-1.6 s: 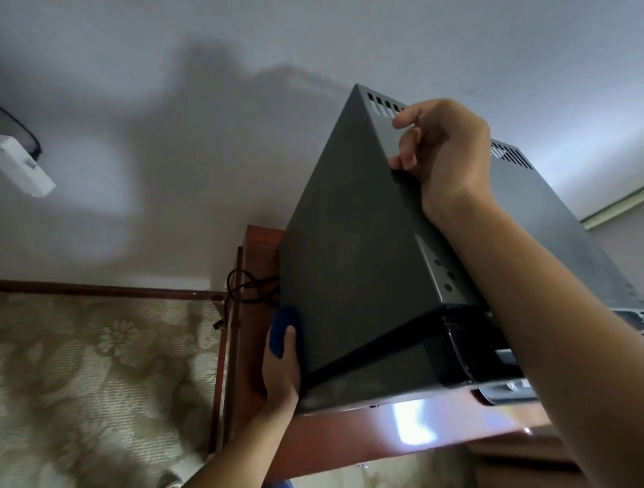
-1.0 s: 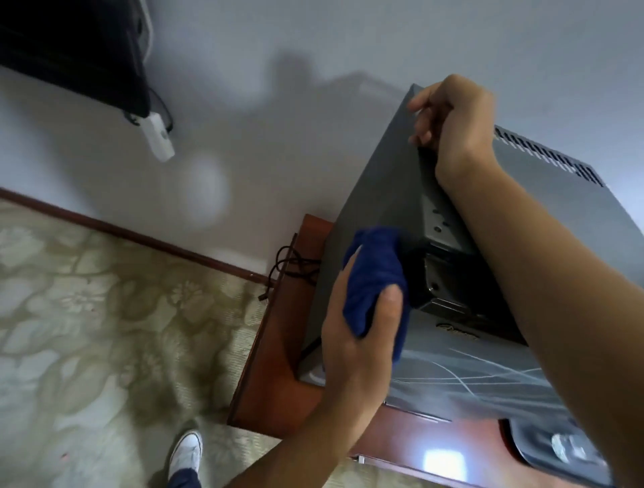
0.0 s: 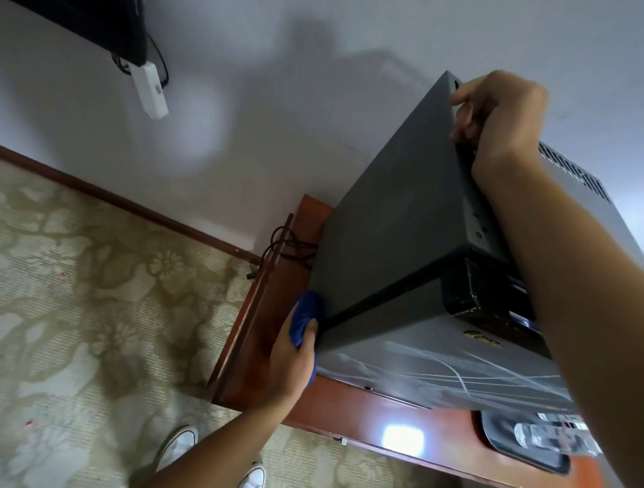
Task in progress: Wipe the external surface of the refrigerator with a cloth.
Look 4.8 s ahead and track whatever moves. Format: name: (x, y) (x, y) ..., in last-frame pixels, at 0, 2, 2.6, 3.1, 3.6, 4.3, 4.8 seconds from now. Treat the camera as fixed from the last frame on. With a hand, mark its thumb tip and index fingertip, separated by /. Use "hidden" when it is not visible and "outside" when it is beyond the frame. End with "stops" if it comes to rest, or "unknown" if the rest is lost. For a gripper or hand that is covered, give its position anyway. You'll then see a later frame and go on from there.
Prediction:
blue cloth: (305, 318) hidden outside (532, 416) (462, 417) outside (456, 434)
right hand: (469, 105)/(450, 104) outside outside (540, 425)/(521, 388) (486, 401)/(460, 387) outside (453, 425)/(450, 416)

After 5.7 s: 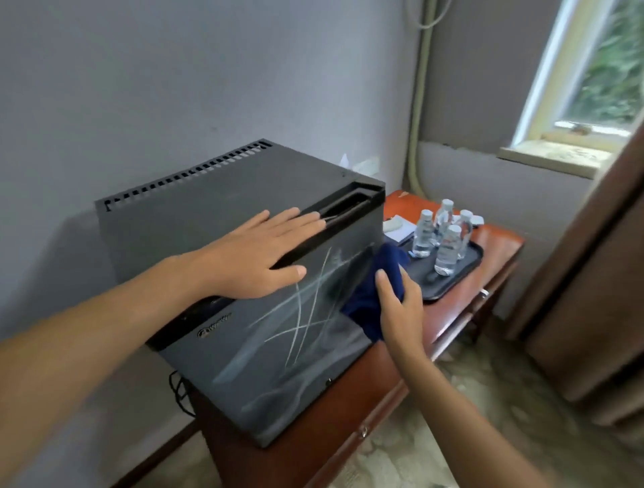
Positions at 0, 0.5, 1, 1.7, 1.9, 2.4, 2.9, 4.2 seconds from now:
blue cloth: (378, 292) (374, 237) (268, 316) (390, 223) (384, 227) (197, 365) (389, 244) (380, 260)
left hand: (304, 264)/(324, 218) (280, 266)/(307, 235) (278, 259)/(307, 232) (278, 251)/(306, 229) (278, 251)/(306, 229) (273, 251)/(304, 230) (276, 250)/(304, 228) (276, 269)/(303, 229)
right hand: (380, 272)/(378, 281) (373, 223)/(392, 210) (236, 324)/(267, 298) (393, 204)/(400, 203) (376, 219)/(394, 212) (146, 380)/(191, 344) (394, 227)/(404, 226) (385, 243)/(393, 246)

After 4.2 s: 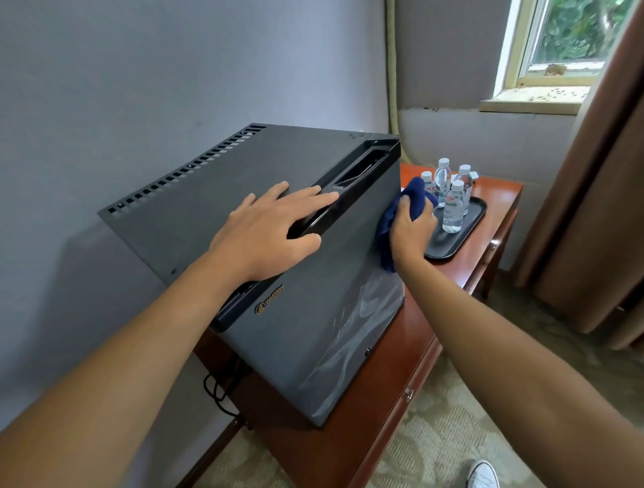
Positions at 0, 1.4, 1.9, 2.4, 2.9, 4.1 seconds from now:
blue cloth: (401, 216) (353, 275) (335, 311) (391, 246) (299, 369) (305, 373)
right hand: (404, 197)/(410, 201) (348, 262)/(361, 261) (326, 299)/(344, 291) (394, 229)/(399, 237) (277, 367)/(302, 349) (280, 380)/(309, 356)

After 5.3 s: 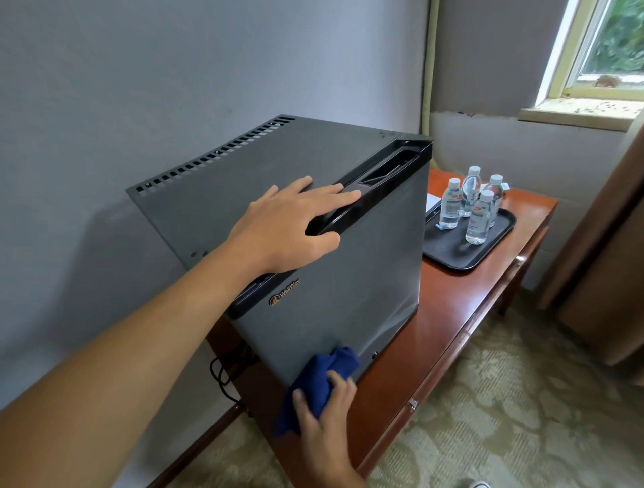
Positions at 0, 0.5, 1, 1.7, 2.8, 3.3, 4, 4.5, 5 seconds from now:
blue cloth: (317, 382) (414, 298) (308, 413) (414, 309) (373, 368) (362, 362) (331, 345) (273, 265) (326, 233)
left hand: (335, 231)/(359, 185) (334, 228)/(360, 184) (333, 229)/(360, 184) (334, 230)/(361, 184) (335, 231)/(357, 186) (337, 230)/(357, 186) (242, 300)/(222, 255) (262, 306)/(201, 255) (260, 299)/(219, 271)
right hand: (293, 390)/(320, 371) (420, 276)/(423, 275) (286, 414)/(310, 400) (419, 286)/(421, 286) (388, 347)/(377, 344) unknown

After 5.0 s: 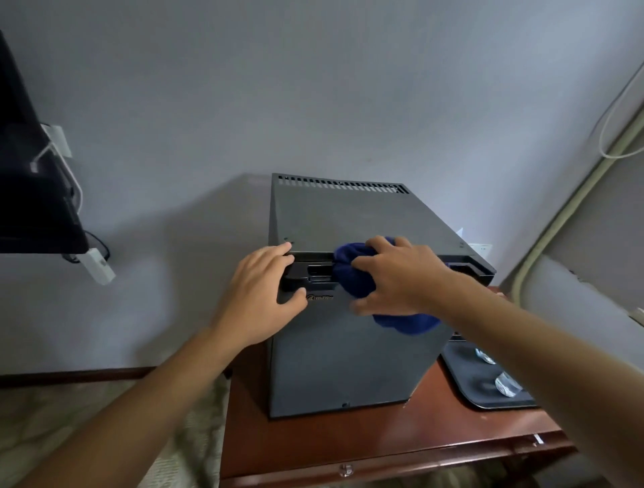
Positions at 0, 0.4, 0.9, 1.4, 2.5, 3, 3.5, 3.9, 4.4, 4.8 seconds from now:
blue cloth: (367, 280) (368, 299) (329, 292) (379, 283) (444, 291) (474, 289) (370, 278) (383, 280) (294, 280) (357, 289)
left hand: (303, 288)/(293, 257) (311, 288)/(307, 260) (312, 279)/(308, 256) (317, 267)/(316, 255) (360, 256)/(355, 245) (360, 257)/(354, 244) (330, 219)/(345, 214) (268, 234)/(275, 233) (261, 279)/(274, 272) (287, 241)/(301, 227)
right hand: (352, 300)/(359, 275) (354, 289)/(350, 268) (328, 293)/(323, 283) (362, 279)/(373, 261) (437, 280)/(428, 275) (460, 256)/(457, 263) (335, 268)/(341, 259) (392, 240)/(388, 232) (260, 256)/(270, 259) (359, 239)/(360, 235)

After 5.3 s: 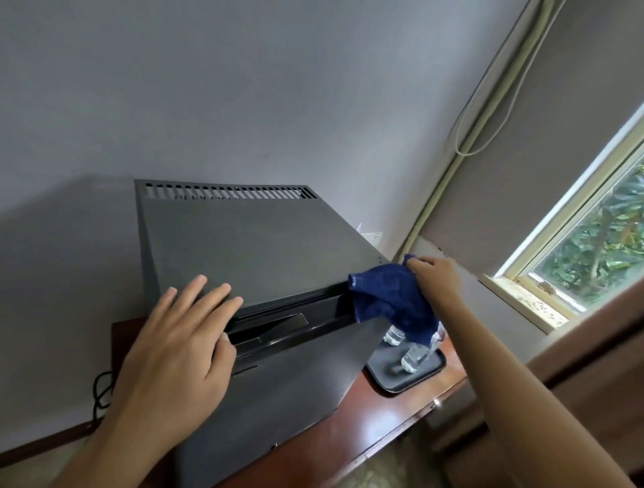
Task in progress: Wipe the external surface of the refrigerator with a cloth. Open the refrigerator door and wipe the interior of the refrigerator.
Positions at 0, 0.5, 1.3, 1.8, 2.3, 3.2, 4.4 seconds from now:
blue cloth: (397, 297) (423, 463) hidden hidden outside (281, 356) (277, 368)
dark gray mini refrigerator door: (282, 380) (289, 373) (362, 412) (406, 406) (412, 400) stops
left hand: (223, 331)/(235, 303) (223, 328)/(223, 292) outside outside outside (242, 464)/(222, 427) (227, 485)/(220, 441)
right hand: (411, 266)/(403, 272) (429, 405)/(423, 406) unknown

